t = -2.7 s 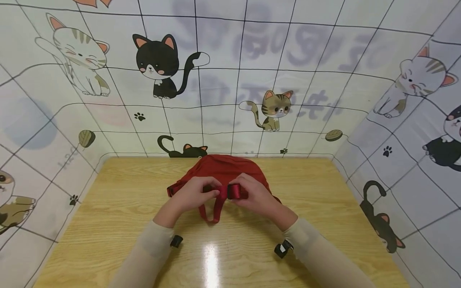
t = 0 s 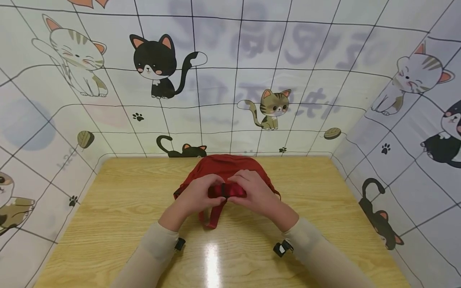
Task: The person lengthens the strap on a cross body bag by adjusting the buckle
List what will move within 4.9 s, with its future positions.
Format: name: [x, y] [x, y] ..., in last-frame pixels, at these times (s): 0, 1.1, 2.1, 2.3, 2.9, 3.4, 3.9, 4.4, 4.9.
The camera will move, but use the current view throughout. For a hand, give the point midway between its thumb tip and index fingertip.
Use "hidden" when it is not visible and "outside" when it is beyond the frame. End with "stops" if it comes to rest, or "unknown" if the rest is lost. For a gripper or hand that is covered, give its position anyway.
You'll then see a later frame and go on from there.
left hand: [227, 193] [222, 192] [219, 192] stops
right hand: [231, 190] [242, 188] [252, 198] [251, 199] [257, 199] [255, 197] [242, 200] [241, 201] [248, 198]

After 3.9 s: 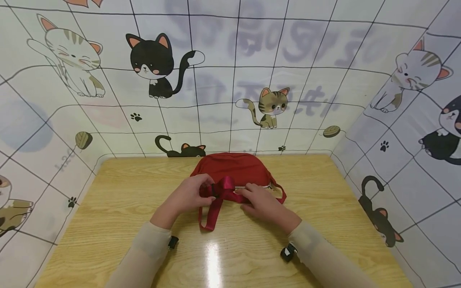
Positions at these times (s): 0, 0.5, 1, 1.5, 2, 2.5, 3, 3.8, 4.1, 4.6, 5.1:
right hand: [241, 200] [240, 200] [248, 198] [256, 196] [264, 196] [246, 197] [222, 194] [228, 195] [237, 194] [243, 196] [222, 192]

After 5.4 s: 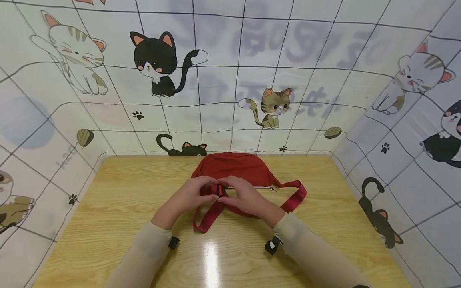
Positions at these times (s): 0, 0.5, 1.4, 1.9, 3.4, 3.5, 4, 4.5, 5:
left hand: [221, 191] [204, 187] [191, 198] [191, 199] [184, 188] [183, 188] [180, 190] [180, 192] [176, 194]
right hand: [221, 191] [223, 192] [228, 193] [229, 194] [242, 194] [245, 194] [248, 197] stops

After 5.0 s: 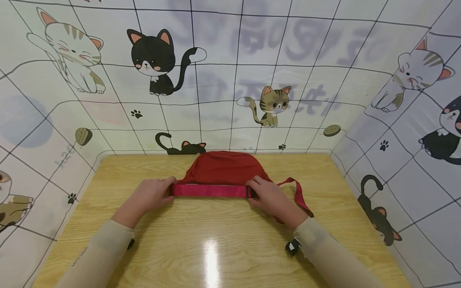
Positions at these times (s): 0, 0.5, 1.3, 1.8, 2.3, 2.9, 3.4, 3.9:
right hand: [250, 194] [248, 195] [247, 193] [249, 197] [250, 202] [239, 210] [245, 207] [246, 204]

